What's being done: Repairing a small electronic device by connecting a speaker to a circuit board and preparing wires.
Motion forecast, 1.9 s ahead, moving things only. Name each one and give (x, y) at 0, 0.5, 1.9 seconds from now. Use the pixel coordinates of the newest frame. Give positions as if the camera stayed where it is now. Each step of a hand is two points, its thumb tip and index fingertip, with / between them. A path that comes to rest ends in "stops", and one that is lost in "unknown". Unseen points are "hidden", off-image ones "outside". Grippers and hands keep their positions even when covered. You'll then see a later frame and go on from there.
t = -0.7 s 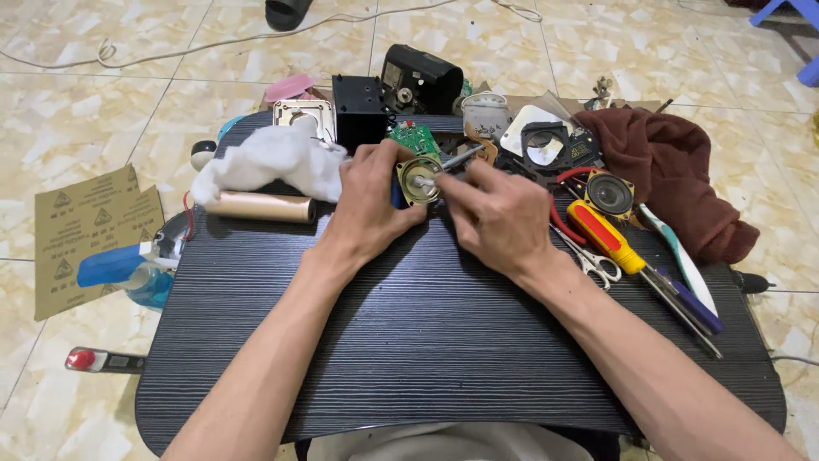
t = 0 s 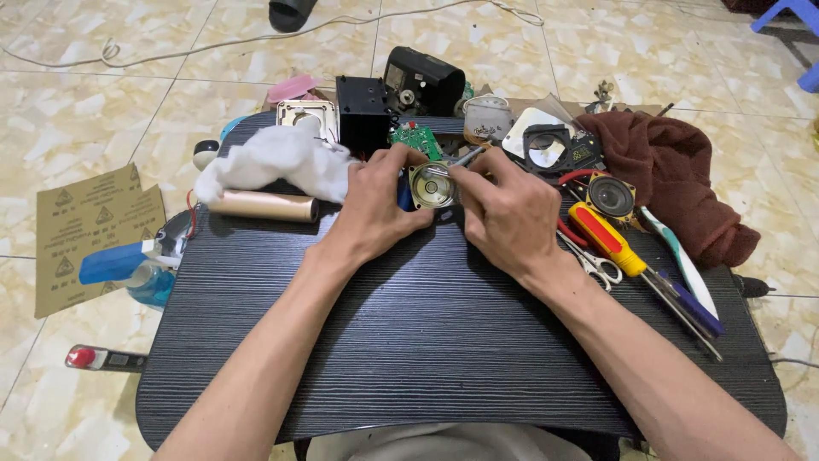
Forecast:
right hand: (464, 178)/(453, 177) (459, 195)/(441, 193) (470, 186)/(458, 185)

